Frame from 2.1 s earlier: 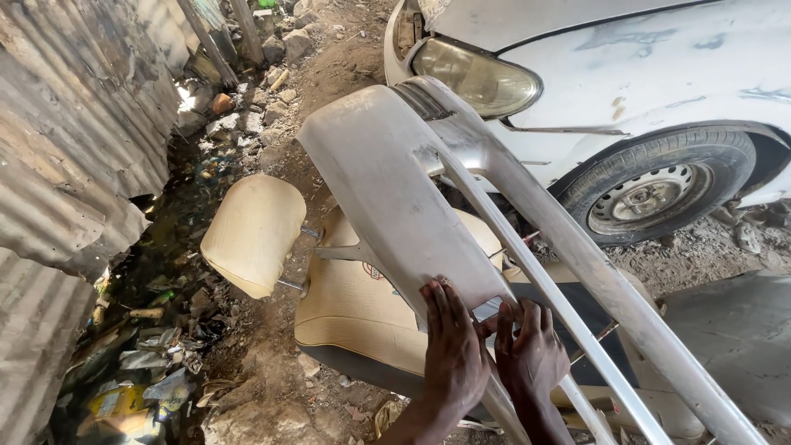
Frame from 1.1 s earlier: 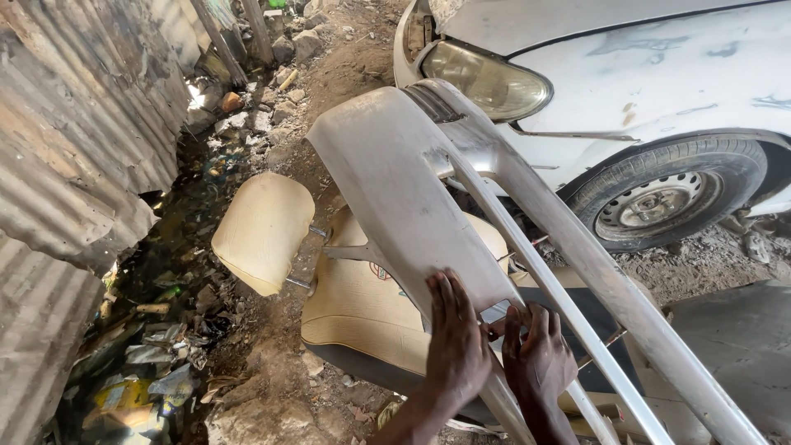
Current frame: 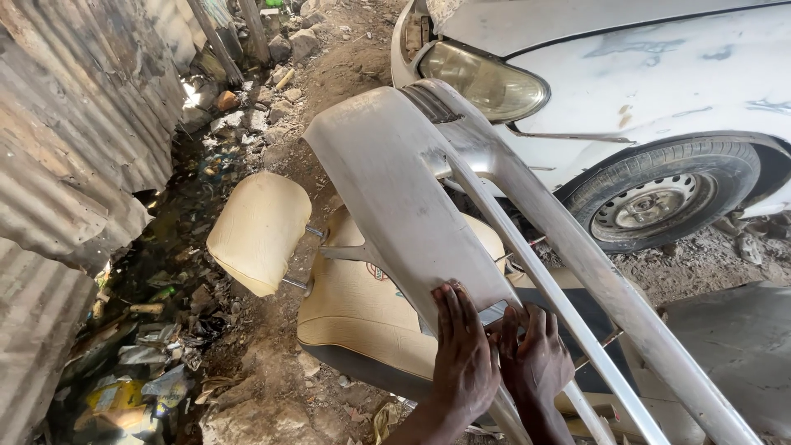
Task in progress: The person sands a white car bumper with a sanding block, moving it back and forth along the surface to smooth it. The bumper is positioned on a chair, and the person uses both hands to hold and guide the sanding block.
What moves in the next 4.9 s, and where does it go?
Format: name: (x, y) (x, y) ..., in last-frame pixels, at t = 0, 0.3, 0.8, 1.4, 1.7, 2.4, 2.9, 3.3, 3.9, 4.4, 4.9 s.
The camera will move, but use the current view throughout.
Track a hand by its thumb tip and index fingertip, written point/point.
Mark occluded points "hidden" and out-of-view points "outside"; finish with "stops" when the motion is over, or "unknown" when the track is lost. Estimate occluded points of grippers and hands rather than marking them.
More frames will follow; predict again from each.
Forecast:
small brown sanding block: (451, 289) (428, 251) (428, 249) (440, 254) (436, 257) (431, 257) (435, 252) (437, 254) (443, 262) (451, 270) (454, 271)
left hand: (490, 333)/(456, 285) (476, 293)/(438, 250) (471, 290)/(436, 248) (486, 301)/(451, 259) (478, 298)/(446, 256) (472, 297)/(441, 256) (467, 305)/(446, 257) (469, 302)/(448, 257) (484, 304)/(452, 261) (492, 312)/(461, 268) (481, 321)/(465, 274)

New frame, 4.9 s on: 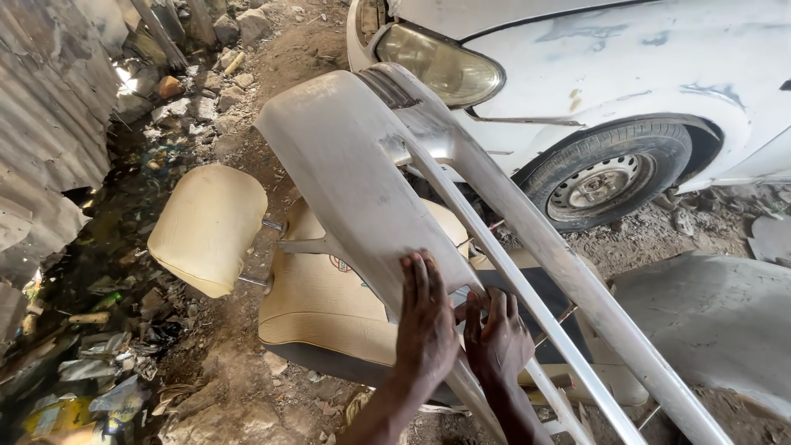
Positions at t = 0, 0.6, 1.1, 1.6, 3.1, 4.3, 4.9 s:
small brown sanding block: (417, 257) (422, 274) (425, 272) (424, 266) (435, 260) (435, 244) (445, 265)
left hand: (445, 305)/(428, 259) (439, 345)/(434, 277) (450, 326)/(437, 273) (452, 314)/(437, 266) (454, 309)/(450, 261) (463, 293)/(446, 245) (478, 307)/(462, 268)

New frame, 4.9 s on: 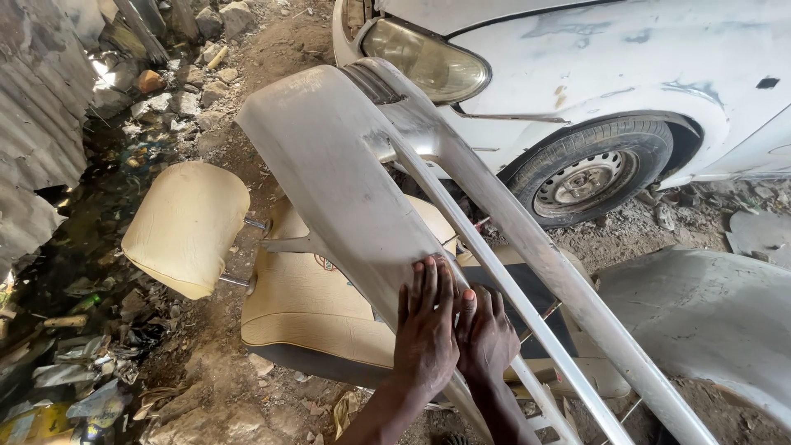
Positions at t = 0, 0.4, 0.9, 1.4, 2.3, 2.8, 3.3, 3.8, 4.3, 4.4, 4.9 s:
small brown sanding block: (431, 262) (420, 256) (412, 264) (409, 275) (400, 283) (394, 282) (383, 271) (384, 270) (382, 266) (371, 244) (373, 242)
left hand: (464, 305)/(448, 266) (458, 303)/(433, 257) (426, 322)/(424, 267) (447, 325)/(421, 278) (446, 334)/(410, 283) (450, 323)/(405, 282) (443, 310)/(392, 271) (441, 310)/(394, 269) (436, 307)/(391, 265) (421, 279)/(380, 239) (428, 277)/(381, 237)

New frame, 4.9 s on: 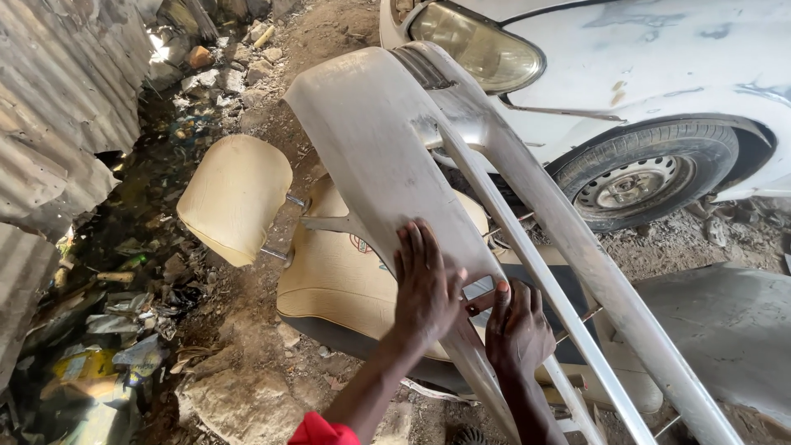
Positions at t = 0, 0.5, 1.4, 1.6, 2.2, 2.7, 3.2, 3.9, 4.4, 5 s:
small brown sanding block: (413, 227) (404, 225) (423, 253) (398, 231) (420, 256) (434, 246) (438, 235) (428, 203) (435, 208) (437, 222)
left hand: (465, 267)/(421, 223) (458, 263)/(410, 221) (489, 295)/(431, 254) (455, 264)/(406, 229) (481, 299)/(429, 256) (482, 291)/(445, 245) (484, 280)/(450, 234) (463, 237)/(436, 202) (471, 242)/(445, 206) (479, 258)/(444, 216)

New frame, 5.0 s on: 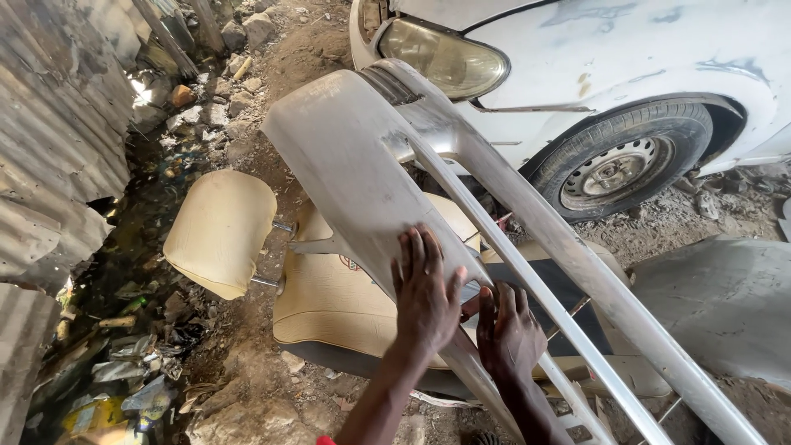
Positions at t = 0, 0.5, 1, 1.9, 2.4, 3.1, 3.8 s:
small brown sanding block: (417, 234) (422, 239) (444, 245) (445, 236) (458, 249) (460, 253) (455, 248)
left hand: (461, 265)/(423, 227) (467, 272)/(429, 233) (491, 282)/(452, 240) (479, 270)/(449, 228) (467, 274)/(464, 238) (472, 279)/(459, 245) (471, 269)/(455, 239)

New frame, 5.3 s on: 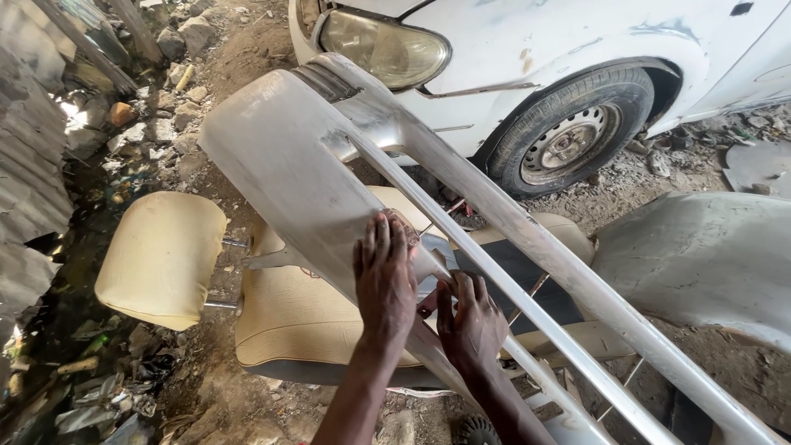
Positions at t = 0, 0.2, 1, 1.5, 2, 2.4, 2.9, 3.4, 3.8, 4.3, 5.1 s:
small brown sanding block: (399, 229) (407, 239) (387, 223) (392, 225) (387, 230) (389, 230) (392, 229) (392, 228) (392, 228) (396, 232) (382, 249)
left hand: (402, 256)/(394, 218) (415, 265)/(404, 231) (394, 249)/(384, 216) (396, 252)/(390, 217) (390, 264)/(385, 222) (398, 255)/(386, 221) (398, 254)/(391, 223) (397, 253)/(391, 220) (393, 255)/(392, 221) (389, 265)/(397, 226) (385, 279)/(381, 244)

